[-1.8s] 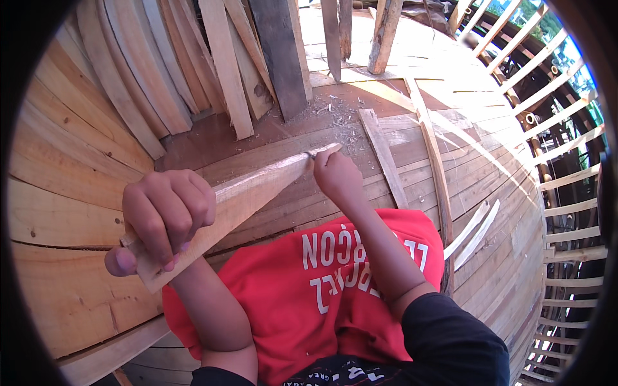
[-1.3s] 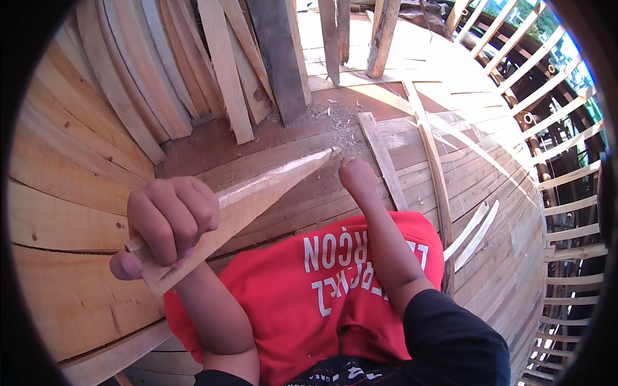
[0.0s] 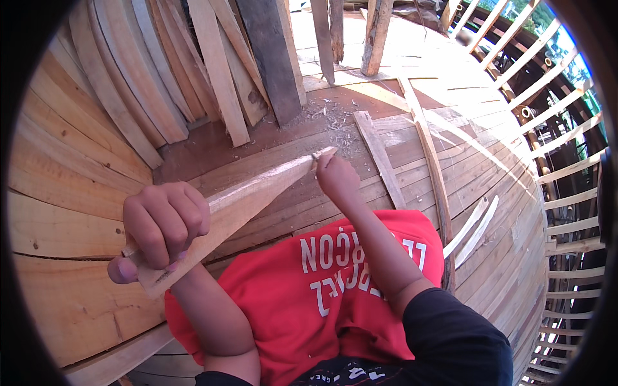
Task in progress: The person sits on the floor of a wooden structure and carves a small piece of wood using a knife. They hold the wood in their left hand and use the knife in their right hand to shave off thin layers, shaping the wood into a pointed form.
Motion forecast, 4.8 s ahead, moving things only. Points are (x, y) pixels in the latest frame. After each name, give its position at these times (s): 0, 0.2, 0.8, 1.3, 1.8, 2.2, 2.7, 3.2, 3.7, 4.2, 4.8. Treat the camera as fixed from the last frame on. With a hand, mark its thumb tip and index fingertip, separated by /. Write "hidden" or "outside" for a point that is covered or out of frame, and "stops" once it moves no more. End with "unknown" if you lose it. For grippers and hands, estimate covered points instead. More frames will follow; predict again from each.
tapered wooden piece: (234, 207) (223, 206) (227, 204) (219, 202) (216, 204) (223, 202) (241, 201) (240, 199) (244, 197) (235, 196) (243, 194)
carving knife with brown handle: (317, 158) (300, 164) (321, 156) (300, 161) (291, 171) (295, 168) (327, 154) (309, 161) (321, 158) (302, 160) (323, 155)
left hand: (123, 276)/(155, 261) (118, 268)/(150, 259) (116, 260)/(149, 253) (113, 257)/(144, 251) (113, 254)/(142, 249) (117, 250)/(149, 248) (121, 253)/(155, 253) (127, 263)/(161, 259) (122, 252)/(155, 254) (118, 245)/(148, 251) (118, 243)/(150, 250)

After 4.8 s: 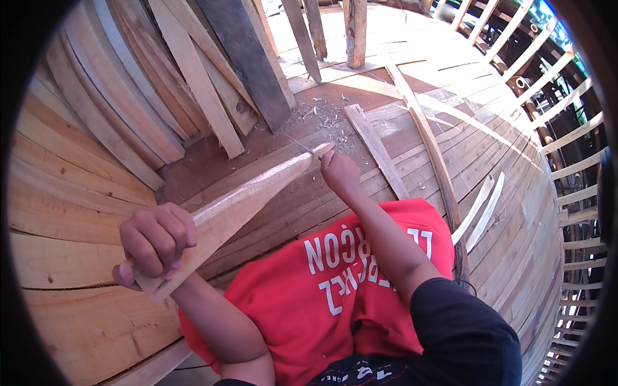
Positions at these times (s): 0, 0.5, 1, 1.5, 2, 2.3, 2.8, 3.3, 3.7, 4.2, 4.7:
tapered wooden piece: (230, 210) (220, 213) (219, 213) (216, 210) (216, 213) (211, 185) (280, 252) (341, 247) (240, 265) (239, 268) (228, 236)
carving knife with brown handle: (317, 156) (295, 164) (298, 163) (317, 155) (325, 157) (317, 168) (318, 170) (317, 169) (291, 178) (270, 193) (276, 187)
left hand: (121, 271)/(153, 273) (120, 270)/(152, 272) (119, 266)/(152, 270) (112, 261)/(149, 266) (107, 238)/(139, 249) (99, 224)/(127, 199) (207, 339)/(159, 186) (228, 321)/(290, 240) (108, 348)/(125, 305) (124, 362)/(116, 291) (101, 318)/(97, 264)
right hand: (324, 153)/(327, 170) (310, 159)/(315, 178) (318, 156)/(321, 174) (327, 151)/(328, 168) (329, 149)/(333, 166) (319, 164)/(320, 186) (314, 173)/(311, 182) (310, 173)/(309, 184) (294, 182)/(297, 190) (290, 183)/(292, 208) (294, 184)/(291, 202)

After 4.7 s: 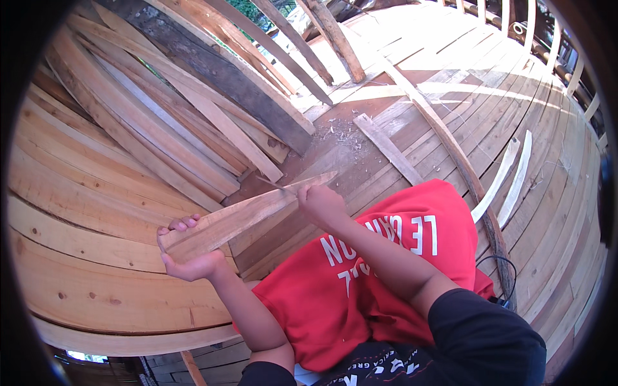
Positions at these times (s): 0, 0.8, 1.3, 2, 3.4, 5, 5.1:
tapered wooden piece: (239, 216) (253, 207) (239, 219) (237, 214) (236, 248) (261, 227) (260, 227)
carving knife with brown handle: (292, 192) (333, 180) (251, 207) (257, 202) (282, 209) (297, 200) (289, 206)
left hand: (161, 255)/(166, 228) (164, 249)/(172, 217) (162, 255)/(168, 229) (161, 246)/(169, 220) (202, 287)/(205, 251) (201, 294)/(199, 264) (201, 295)/(198, 265)
right hand: (302, 187)/(308, 203) (329, 178)/(331, 188) (269, 197)/(279, 214) (268, 192)/(276, 208) (299, 201)/(311, 213) (306, 192)/(317, 214) (300, 198)/(313, 221)

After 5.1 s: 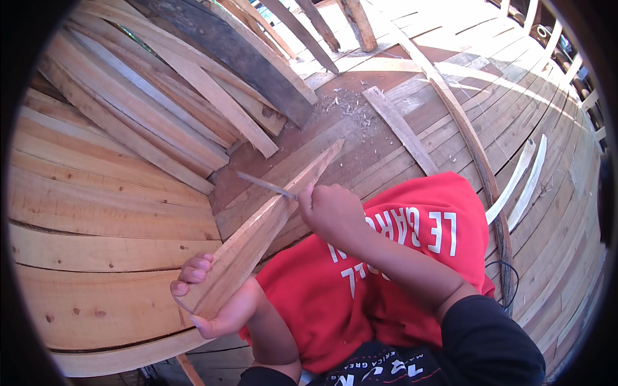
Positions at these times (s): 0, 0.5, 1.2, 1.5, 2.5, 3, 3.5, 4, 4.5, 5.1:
tapered wooden piece: (259, 232) (267, 227) (251, 226) (235, 236) (215, 256) (209, 261) (209, 256) (210, 245) (213, 247) (224, 199)
carving knife with brown handle: (292, 196) (295, 194) (279, 219) (281, 210) (281, 200) (338, 165) (283, 181) (262, 164) (333, 155) (385, 157)
left hand: (192, 323)/(184, 284) (204, 331)/(189, 293) (185, 318)/(178, 282) (178, 304)/(177, 268) (185, 281)/(189, 242) (185, 285)/(190, 246) (182, 283)/(188, 246) (175, 271)/(181, 239) (175, 276)/(184, 238) (147, 243)/(158, 210)
right hand: (306, 188)/(319, 214) (318, 178)/(328, 203) (288, 204)/(304, 227) (290, 196)/(304, 216) (287, 186)/(309, 196) (344, 159)/(354, 162) (291, 166)/(311, 175) (275, 154)/(302, 166) (341, 153)/(353, 154) (389, 159)/(400, 161)

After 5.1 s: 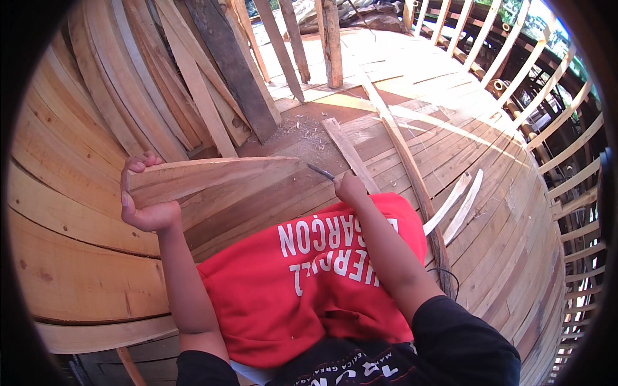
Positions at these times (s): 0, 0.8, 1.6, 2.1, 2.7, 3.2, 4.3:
tapered wooden piece: (208, 173) (231, 184) (237, 185) (238, 185) (231, 181) (227, 175) (225, 176)
black smartphone: hidden (435, 350) (431, 352) (427, 352) (438, 354) (457, 345) (462, 339)
left hand: (122, 198)/(140, 169) (132, 223)/(139, 191) (139, 229)/(144, 193) (137, 229)/(145, 194) (130, 220)/(137, 186) (118, 209)/(126, 176) (116, 210)/(124, 179)
right hand: (336, 180)/(345, 183) (464, 284)/(473, 290) (422, 350)/(443, 348) (428, 343)/(442, 347) (438, 349)/(441, 352) (469, 340)/(446, 343) (472, 335)/(454, 337)

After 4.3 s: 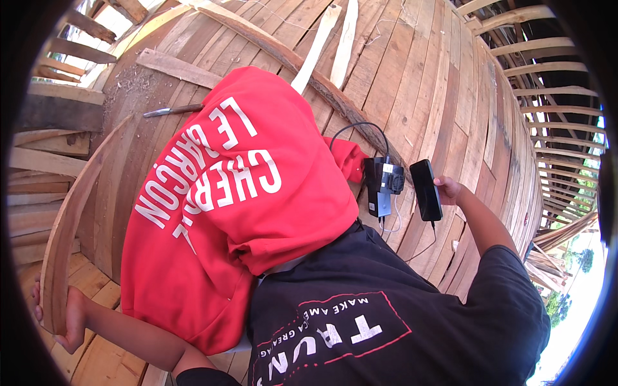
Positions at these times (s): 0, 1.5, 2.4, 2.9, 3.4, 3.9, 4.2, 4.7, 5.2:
tapered wooden piece: (75, 207) (57, 248) (39, 264) (49, 257) (47, 267) (48, 269) (43, 266) (50, 270) (60, 212)
carving knife with brown handle: (173, 110) (166, 110) (127, 102) (109, 168) (93, 191) (105, 155) (136, 120) (104, 175) (97, 159)
right hand: (436, 181)/(415, 187) (167, 116)/(177, 103) (137, 110)/(137, 99) (110, 180)/(115, 171) (88, 200)/(105, 193) (99, 163)/(115, 159) (125, 132)/(140, 133) (98, 184)/(114, 175) (93, 168)/(109, 163)

